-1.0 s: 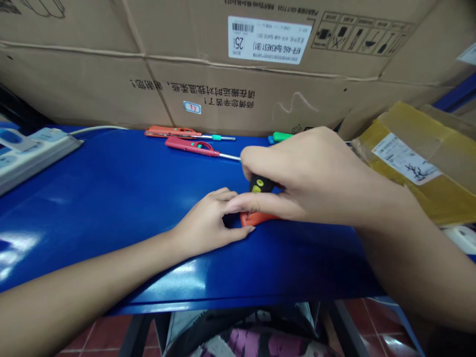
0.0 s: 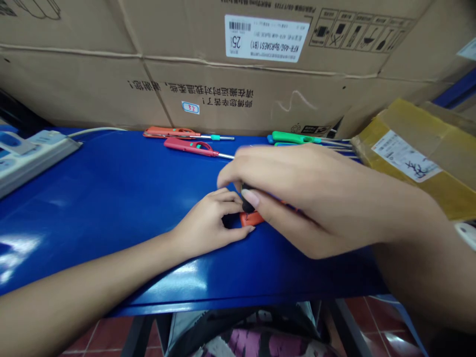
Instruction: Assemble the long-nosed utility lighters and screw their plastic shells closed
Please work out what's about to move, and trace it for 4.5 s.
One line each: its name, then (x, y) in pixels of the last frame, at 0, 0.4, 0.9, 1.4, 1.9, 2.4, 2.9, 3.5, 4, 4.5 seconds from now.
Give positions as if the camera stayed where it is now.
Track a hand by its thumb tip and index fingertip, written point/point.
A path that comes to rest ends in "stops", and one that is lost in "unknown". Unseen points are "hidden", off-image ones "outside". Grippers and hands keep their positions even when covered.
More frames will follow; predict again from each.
black and yellow screwdriver: (248, 199) (254, 191) (258, 188) (259, 189) (257, 189) (251, 202) (309, 96) (267, 171) stops
orange utility lighter: (262, 212) (257, 216) (271, 211) (275, 207) (261, 216) (269, 218) (264, 219) (258, 220) (241, 207) (235, 189)
right hand: (243, 196)/(236, 197) (246, 196)/(240, 189) (248, 177)/(262, 177) (247, 202)/(241, 190) (254, 195)/(250, 193) (248, 214)/(251, 212) (322, 58)/(330, 76) (272, 175)/(267, 169) (293, 172)/(283, 171) (286, 181)/(279, 179)

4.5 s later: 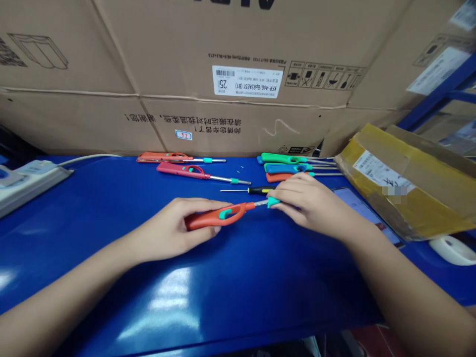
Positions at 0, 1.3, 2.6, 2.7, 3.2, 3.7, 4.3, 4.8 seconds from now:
orange utility lighter: (225, 215) (248, 240) (244, 246) (244, 244) (234, 229) (246, 244) (248, 175) (295, 161)
left hand: (219, 229)/(232, 211) (244, 243)/(223, 269) (242, 247)/(229, 269) (242, 248)/(233, 269) (238, 242)/(246, 223) (250, 257)/(251, 246) (252, 179)/(239, 187) (289, 164)/(285, 158)
right hand: (274, 206)/(268, 202) (268, 241)/(284, 247) (265, 247)/(272, 253) (264, 245)/(270, 251) (255, 228)/(258, 229) (257, 239)/(253, 244) (255, 216)/(245, 206) (259, 206)/(253, 189)

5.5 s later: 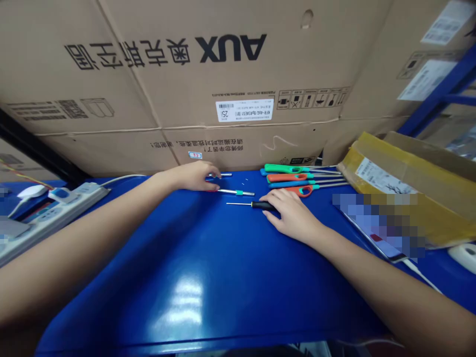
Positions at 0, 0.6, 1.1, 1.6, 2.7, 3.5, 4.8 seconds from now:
black and yellow screwdriver: (257, 205) (271, 202) (283, 199) (265, 198) (285, 200) stops
red lighter cover shell half: (193, 191) (185, 200) (202, 230) (259, 250) (235, 224) stops
red lighter base shell half: (190, 199) (186, 205) (204, 237) (261, 259) (240, 262) (237, 264) (237, 255)
metal nozzle tube with wired igniter: (237, 192) (225, 199) (249, 225) (299, 248) (284, 254) hidden (272, 249)
teal lighter trigger: (193, 193) (185, 200) (202, 231) (257, 253) (254, 256) (252, 256) (255, 231)
clear lighter fuel tank: hidden hidden hidden hidden (223, 268) (223, 268) (233, 237)
left hand: (219, 188)/(221, 181) (189, 208)/(194, 199) (204, 241)/(213, 229) (259, 267)/(263, 242) (227, 230)/(229, 223) (232, 250)/(228, 243) (233, 268)/(228, 251)
right hand: (266, 211)/(260, 204) (285, 206)/(280, 202) (294, 201)/(291, 199) (274, 215)/(275, 218) (258, 229)/(261, 227) (251, 252)/(258, 245) (260, 258)/(261, 255)

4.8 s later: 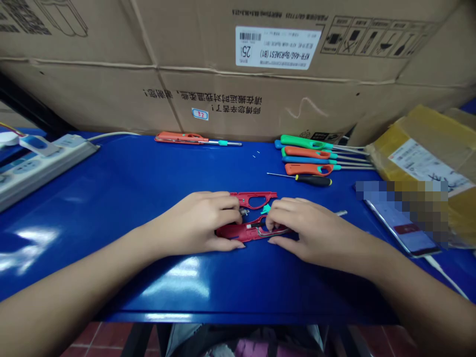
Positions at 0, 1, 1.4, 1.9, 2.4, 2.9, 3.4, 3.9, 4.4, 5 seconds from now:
red lighter cover shell half: (247, 199) (247, 199) (247, 200) (242, 192) (243, 187) stops
red lighter base shell half: (247, 233) (253, 242) stops
metal nozzle tube with wired igniter: (286, 230) (307, 219) (301, 217) (293, 213) (295, 215) (297, 216) (297, 216) (307, 218) (286, 220) (286, 220)
teal lighter trigger: (266, 209) (271, 211) (270, 213) (270, 211) (273, 211) (279, 194) (264, 204) (264, 204) (263, 204) (273, 197)
clear lighter fuel tank: (242, 213) (242, 213) (236, 214) (232, 216) (245, 212) (244, 213) (234, 210) (236, 210) (241, 210) (232, 202)
left hand: (242, 247)/(236, 228) (239, 258)/(234, 238) (233, 208)/(231, 204) (229, 198)/(225, 196) (247, 242)/(240, 232) (243, 227)/(239, 224) (232, 207)/(230, 201) (233, 199)/(235, 194) (239, 244)/(236, 228) (229, 204)/(231, 202)
right hand: (272, 239)/(273, 236) (297, 223)/(299, 225) (278, 216)/(285, 214) (277, 213)/(277, 216) (286, 208)/(281, 210) (289, 196)/(288, 197) (289, 212)/(285, 209) (300, 221)/(298, 223) (277, 207)/(277, 205) (284, 202)/(286, 202)

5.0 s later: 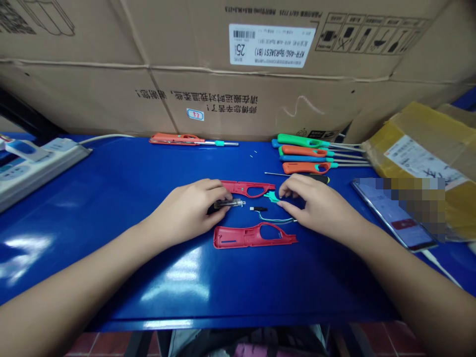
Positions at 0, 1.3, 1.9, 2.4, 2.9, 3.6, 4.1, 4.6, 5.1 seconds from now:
red lighter base shell half: (253, 236) (252, 226) (249, 223) (252, 222) (250, 223) (250, 223) (244, 219) (242, 218) (247, 224)
metal nozzle tube with wired igniter: (291, 220) (304, 210) (300, 217) (303, 208) (297, 220) (293, 220) (278, 219) (275, 219) (296, 224)
clear lighter fuel tank: (230, 203) (240, 200) stops
left hand: (227, 205)/(230, 203) (237, 236)/(240, 224) (237, 231)/(243, 219) (244, 223)/(247, 218) (238, 215)/(245, 211) (240, 220)/(245, 217) (235, 230)/(238, 210) (232, 229)/(234, 208) (243, 233)/(247, 215)
right hand: (283, 201)/(284, 201) (296, 215)/(299, 214) (297, 225)/(298, 223) (295, 215)/(297, 212) (294, 225)/(294, 225) (293, 222)/(288, 229) (288, 219)/(284, 228) (285, 220)/(282, 228) (282, 199)/(280, 193)

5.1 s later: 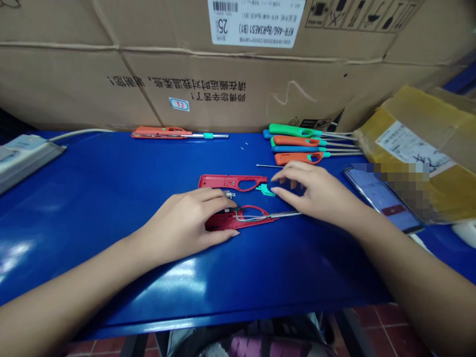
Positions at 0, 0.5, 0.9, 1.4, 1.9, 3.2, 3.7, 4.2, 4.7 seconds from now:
red lighter base shell half: (238, 219) (244, 220) (241, 224) (240, 223) (241, 226) (237, 226) (246, 224) stops
metal nozzle tube with wired igniter: (286, 214) (286, 214) (286, 216) (286, 217) (286, 220) (284, 234) (289, 227) (257, 228) (259, 234)
teal lighter trigger: (266, 189) (264, 189) (248, 211) (253, 211) (256, 217) (260, 211) (275, 196) (287, 220) (284, 221)
left hand: (233, 229)/(237, 210) (242, 225)/(248, 212) (246, 214)/(247, 215) (235, 220)/(241, 213) (237, 220)/(240, 219) (244, 229)/(250, 229) (242, 229)/(247, 226) (240, 234)/(248, 229) (239, 240)/(250, 233)
right hand: (273, 192)/(271, 185) (268, 194)/(274, 197) (256, 219)/(257, 216) (260, 219)/(255, 211) (265, 224)/(260, 220) (265, 221)/(262, 209) (273, 210)/(269, 200) (265, 232)/(261, 234) (265, 233)/(261, 239)

